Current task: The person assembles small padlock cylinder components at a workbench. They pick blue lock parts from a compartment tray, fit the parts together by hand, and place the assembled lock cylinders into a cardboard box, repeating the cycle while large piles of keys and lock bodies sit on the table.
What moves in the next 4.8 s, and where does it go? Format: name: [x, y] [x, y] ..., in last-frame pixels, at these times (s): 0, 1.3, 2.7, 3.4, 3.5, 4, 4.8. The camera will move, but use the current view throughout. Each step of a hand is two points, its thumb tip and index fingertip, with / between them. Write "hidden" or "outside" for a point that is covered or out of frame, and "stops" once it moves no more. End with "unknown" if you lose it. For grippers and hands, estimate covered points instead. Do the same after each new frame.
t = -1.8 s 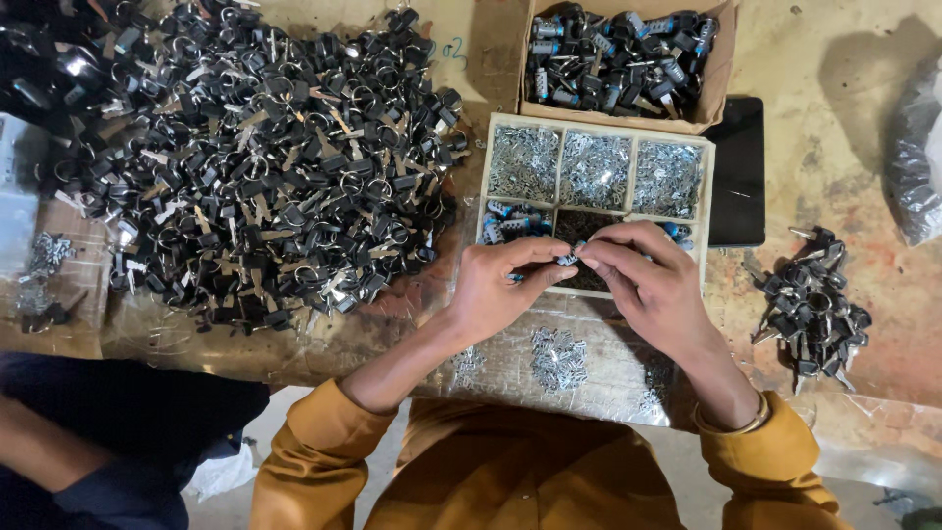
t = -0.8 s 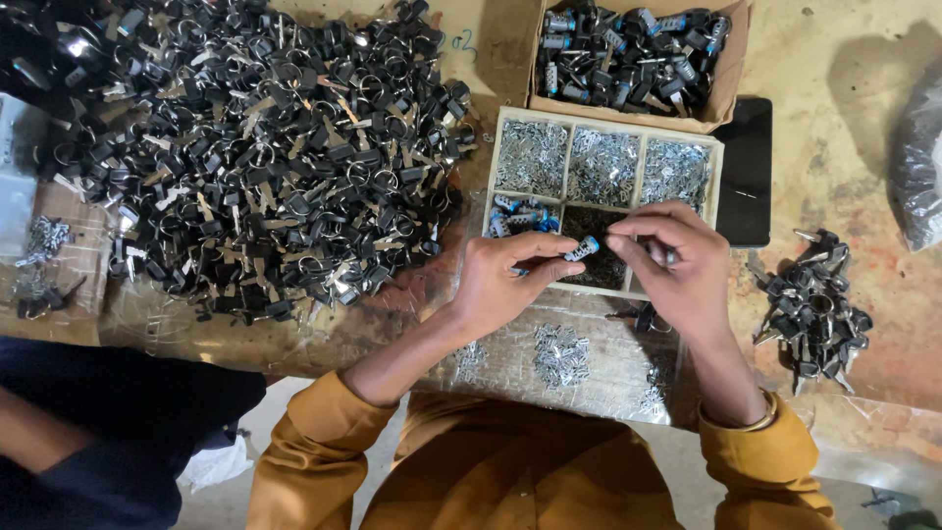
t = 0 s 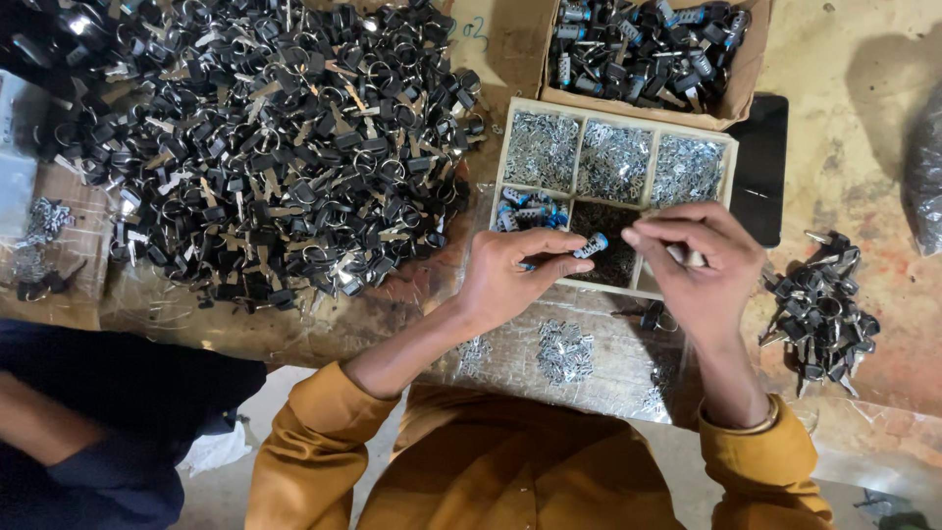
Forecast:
right hand: [633, 231]/[642, 221] [604, 248]/[598, 237] [628, 235]/[630, 219] [607, 255]/[609, 238] [606, 254]/[607, 237] [604, 251]/[595, 236] [605, 259]/[601, 240]

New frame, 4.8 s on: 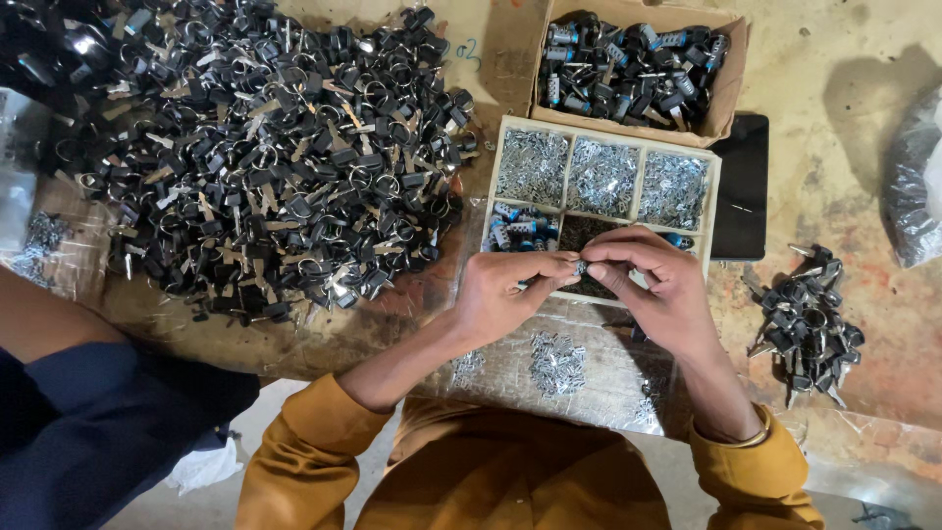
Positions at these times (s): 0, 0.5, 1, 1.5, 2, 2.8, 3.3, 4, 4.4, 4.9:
small silver lock cylinder with blue end: [578, 266] [579, 264] [579, 259] [561, 321] [540, 426] [551, 417] [554, 418] [552, 421] stops
left hand: [566, 276]/[568, 264] [566, 275]/[564, 263] [564, 271]/[565, 257] [542, 333]/[537, 321] [529, 434]/[529, 413] [543, 431]/[538, 416] [543, 434]/[540, 418] [538, 431]/[538, 416] stops
right hand: [593, 271]/[589, 253] [599, 269]/[595, 253] [654, 322]/[653, 305] [649, 385]/[671, 380] [603, 441]/[637, 402] [581, 436]/[589, 425] [572, 430]/[591, 413] [609, 438]/[616, 423] [572, 433]/[575, 425] [556, 432]/[577, 417]

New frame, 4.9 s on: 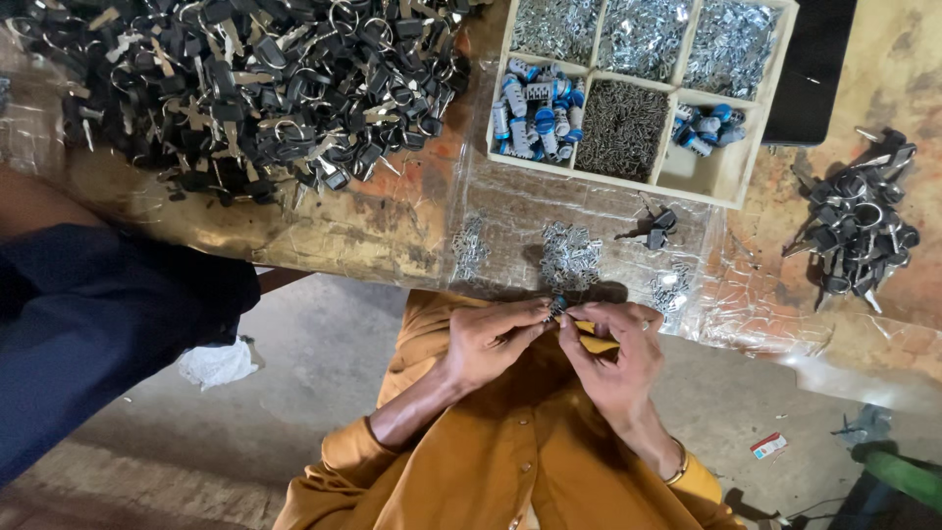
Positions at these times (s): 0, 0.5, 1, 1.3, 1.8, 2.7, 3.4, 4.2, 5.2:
small silver lock cylinder with blue end: [555, 309] [529, 308] [549, 309] [554, 310] [545, 306] [539, 303] [469, 294] [530, 300] [519, 303]
left hand: [540, 324]/[541, 307] [520, 325]/[517, 308] [538, 325]/[539, 306] [537, 325]/[541, 316] [537, 320]/[535, 304] [522, 321]/[525, 311] [465, 308]/[454, 297] [512, 320]/[517, 308] [512, 317]/[507, 298]
right hand: [565, 322]/[590, 307] [566, 323]/[569, 314] [564, 319]/[579, 305] [565, 332]/[566, 316] [613, 329]/[617, 320] [545, 318]/[550, 310] [512, 319]/[503, 309] [535, 323]/[539, 310] [551, 316]/[553, 308]

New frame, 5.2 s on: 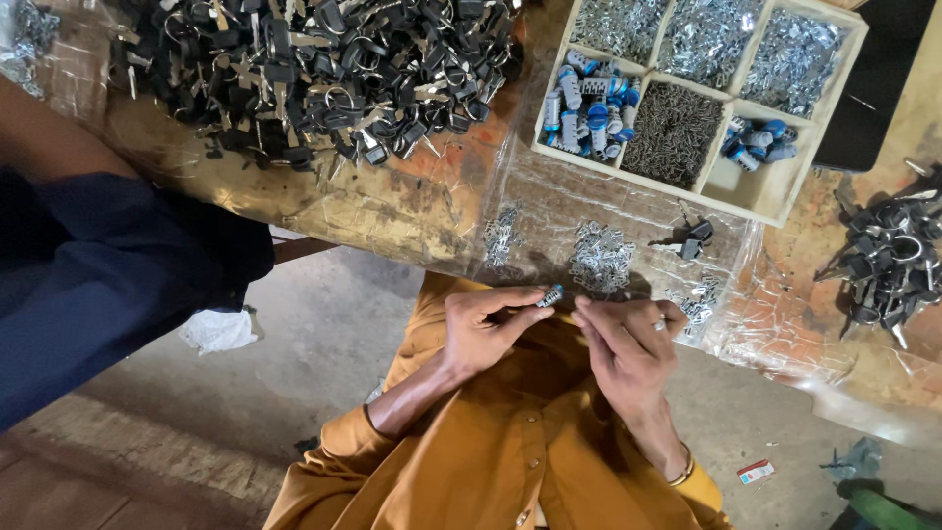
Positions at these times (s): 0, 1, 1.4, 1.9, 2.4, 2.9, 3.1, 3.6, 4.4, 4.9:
small silver lock cylinder with blue end: [551, 297] [541, 290] [550, 295] [559, 295] [578, 344] [585, 306] [585, 304] [585, 322] hidden hidden
black-headed keys on a ring: [689, 238] [689, 238] [689, 238] [689, 238] [689, 238] [692, 325] [641, 303] [625, 316] hidden hidden
left hand: [542, 310]/[539, 291] [535, 305]/[528, 286] [543, 309]/[539, 290] [545, 312]/[545, 295] [567, 345]/[580, 332] [564, 298]/[582, 291] [570, 298]/[580, 291] [580, 329]/[574, 314] [590, 322]/[591, 300] [616, 247]/[626, 225]
right hand: [583, 313]/[587, 305] [566, 315]/[577, 303] [586, 315]/[591, 301] [565, 311]/[588, 296] [580, 338]/[588, 323] [703, 318]/[711, 301] [639, 313]/[643, 292] [608, 334]/[605, 314] [899, 249]/[939, 202] outside

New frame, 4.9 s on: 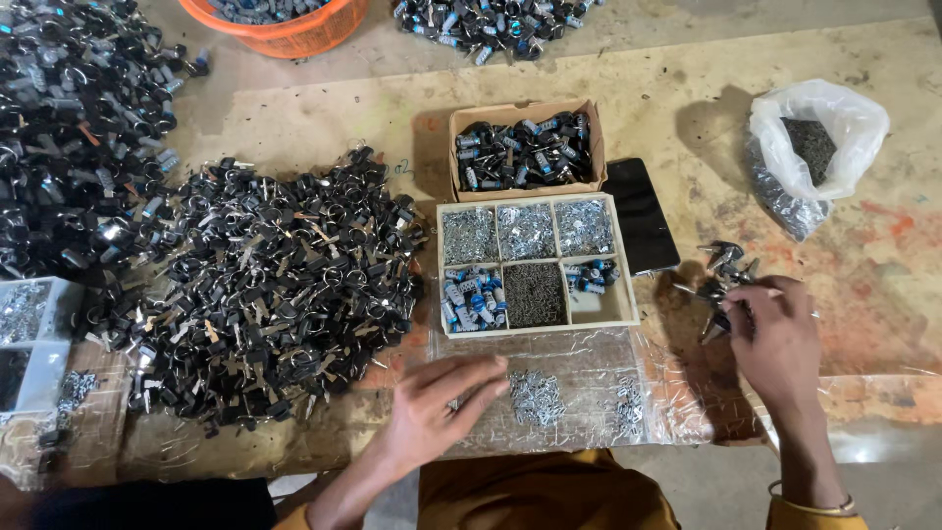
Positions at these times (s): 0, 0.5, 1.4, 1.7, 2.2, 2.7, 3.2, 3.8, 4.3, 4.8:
black-headed keys on a ring: hidden [662, 347] [585, 351] stops
small silver lock cylinder with blue end: hidden hidden hidden hidden [490, 294] [507, 283] [509, 283] [503, 292] stops
left hand: [495, 388]/[495, 371] [479, 319]/[485, 302] [590, 297]/[592, 303] [560, 294]/[571, 277] [488, 308]/[490, 286] [502, 296]/[499, 276] [505, 297]/[500, 278] [505, 302]/[496, 284] stops
right hand: [731, 307]/[738, 296] [657, 354]/[671, 343] [654, 382]/[635, 372] [600, 309]/[601, 274] [524, 307]/[530, 297] [535, 291]/[537, 281] [532, 282]/[525, 275] [521, 289]/[509, 280] [517, 293]/[509, 282] [521, 286]/[514, 280]

